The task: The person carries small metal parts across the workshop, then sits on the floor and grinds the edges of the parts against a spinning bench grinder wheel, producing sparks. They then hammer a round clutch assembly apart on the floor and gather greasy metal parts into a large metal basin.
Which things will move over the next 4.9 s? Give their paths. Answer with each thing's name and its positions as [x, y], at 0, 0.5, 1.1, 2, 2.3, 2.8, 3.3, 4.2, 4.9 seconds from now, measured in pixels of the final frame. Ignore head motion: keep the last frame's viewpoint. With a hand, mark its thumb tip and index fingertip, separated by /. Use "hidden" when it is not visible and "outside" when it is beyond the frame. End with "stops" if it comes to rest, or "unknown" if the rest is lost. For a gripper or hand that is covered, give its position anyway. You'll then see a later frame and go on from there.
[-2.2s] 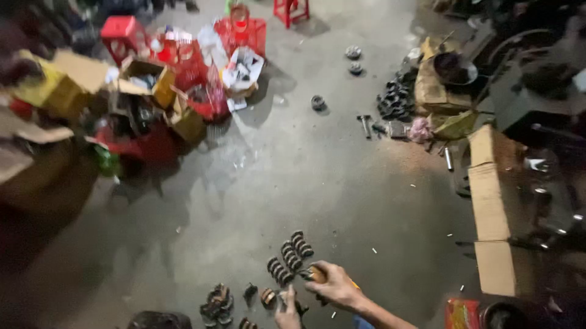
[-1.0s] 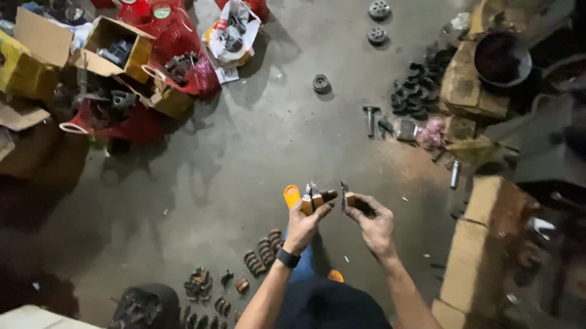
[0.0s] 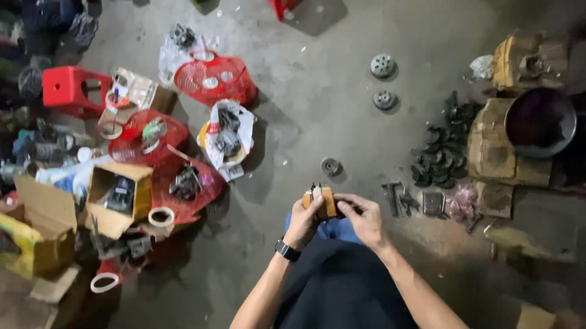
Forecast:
stack of orange-lined clutch shoes: [316, 201] [293, 4] outside outside outside outside outside outside outside
curved orange-lined clutch shoe: [331, 204] outside outside hidden hidden outside outside outside outside
left hand: [318, 198]/[327, 196] outside outside outside outside outside outside outside outside
right hand: [342, 205]/[337, 197] outside outside outside outside outside outside outside outside

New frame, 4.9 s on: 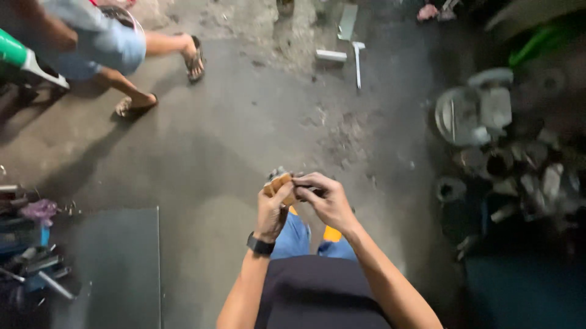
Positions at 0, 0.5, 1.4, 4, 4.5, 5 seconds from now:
stack of orange-lined clutch shoes: [278, 186] outside outside hidden hidden outside
curved orange-lined clutch shoe: [303, 191] outside hidden hidden hidden hidden
left hand: [289, 185]/[294, 176] outside outside unknown
right hand: [300, 188]/[296, 180] outside outside outside outside outside

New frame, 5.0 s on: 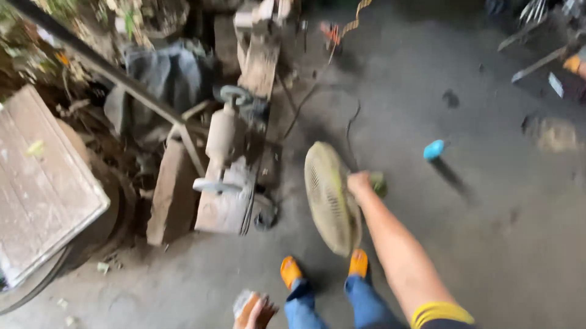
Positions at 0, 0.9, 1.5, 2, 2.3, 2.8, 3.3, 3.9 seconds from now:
stack of orange-lined clutch shoes: [249, 308] [234, 284] [242, 281] [265, 261] [298, 249] [293, 222] [280, 238] [273, 193]
green electric fan: [335, 198] [342, 187] [342, 187] [342, 187] [339, 184] stops
left hand: [254, 318]/[253, 308] [233, 278]/[237, 271] [245, 276]/[248, 269] [268, 255]/[270, 251] [302, 241]/[301, 239] [291, 215]/[293, 213] [279, 233]/[281, 232] [274, 186]/[277, 183]
right hand: [351, 176]/[351, 179] [410, 225]/[417, 218] [388, 233]/[391, 228] [390, 200]/[391, 197] [379, 160]/[378, 159] [274, 119]/[274, 126] [261, 128]/[259, 130] [284, 178]/[282, 178]

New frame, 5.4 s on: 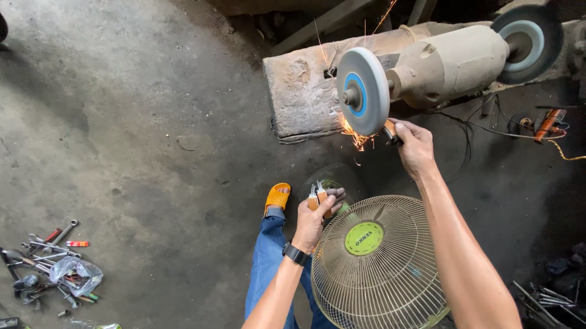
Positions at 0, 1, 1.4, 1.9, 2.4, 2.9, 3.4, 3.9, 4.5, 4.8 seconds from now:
stack of orange-lined clutch shoes: [318, 197] [359, 201] [337, 189] [336, 182] [322, 189] [319, 187] [327, 188] [342, 221] [312, 278] [304, 287]
curved orange-lined clutch shoe: [391, 131] [366, 185] [361, 196] [383, 147] [382, 135] [385, 135] [387, 139] hidden hidden hidden
green electric fan: [385, 263] [385, 263] [385, 263] [385, 263] [385, 263] [385, 263] [385, 263] [385, 263] [386, 251] [381, 235]
left hand: [330, 197]/[336, 189] [368, 213]/[368, 190] [350, 187]/[351, 185] [349, 183]/[351, 180] [335, 190]/[336, 186] [332, 188]/[333, 183] [344, 190]/[344, 189] [351, 221]/[355, 216] [318, 276]/[319, 260] [311, 283]/[310, 267]
right hand: [398, 124]/[387, 120] [379, 189]/[369, 181] [378, 194]/[365, 195] [390, 151]/[387, 142] [382, 126]/[377, 123] [383, 121]/[377, 117] [392, 135]/[385, 128] [458, 307]/[463, 301] [427, 287]/[417, 284] [420, 266]/[411, 261]

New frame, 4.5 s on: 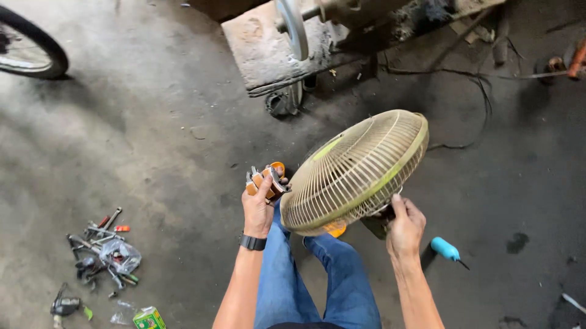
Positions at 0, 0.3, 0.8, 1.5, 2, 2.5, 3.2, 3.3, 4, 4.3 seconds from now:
stack of orange-lined clutch shoes: [264, 183] [254, 188] [262, 115] [291, 99] [300, 95] [287, 94] [272, 91] [272, 90] [274, 95] [285, 91]
curved orange-lined clutch shoe: hidden hidden [275, 113] [313, 100] [323, 90] [329, 50] [326, 43] [326, 45] [329, 52] [300, 79]
green electric fan: [355, 172] [349, 156] [347, 158] [328, 130] stops
left hand: [267, 177]/[272, 168] [257, 180]/[260, 172] [268, 112]/[275, 108] [302, 94]/[304, 101] [313, 89]/[314, 91] [300, 88]/[304, 90] [284, 83]/[288, 85] [285, 83]/[289, 84] [285, 90]/[291, 90] [271, 83]/[295, 84]
right hand: [397, 197]/[387, 197] [389, 177]/[380, 176] [390, 179]/[380, 186] [319, 99]/[319, 96] [330, 80]/[323, 83] [329, 43]/[330, 43] [325, 35]/[323, 36] [327, 36]/[324, 38] [329, 45]/[327, 47] [304, 80]/[309, 71]

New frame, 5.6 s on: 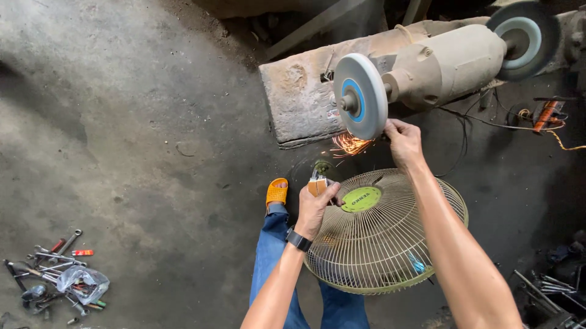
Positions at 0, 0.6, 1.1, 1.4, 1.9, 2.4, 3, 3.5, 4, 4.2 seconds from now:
stack of orange-lined clutch shoes: [318, 186] [320, 189] [323, 191] [322, 193] [322, 185] [379, 201] [343, 182] [325, 182] [312, 182] [313, 183]
curved orange-lined clutch shoe: [386, 131] [391, 135] [399, 145] [384, 133] [391, 135] [378, 178] [376, 193] [383, 132] [388, 136] [387, 138]
left hand: [336, 186]/[337, 189] [340, 191]/[338, 191] [343, 194]/[340, 192] [344, 198]/[339, 192] [346, 190]/[337, 185] [390, 200]/[379, 190] [362, 184]/[361, 184] [345, 183]/[340, 181] [331, 181]/[328, 179] [332, 182]/[328, 180]
right hand: [383, 120]/[377, 121] [397, 126]/[386, 123] [414, 143]/[399, 138] [384, 126]/[379, 121] [395, 127]/[385, 121] [396, 180]/[380, 169] [391, 188]/[379, 191] [390, 132]/[388, 125] [386, 127]/[380, 123] [390, 132]/[382, 126]

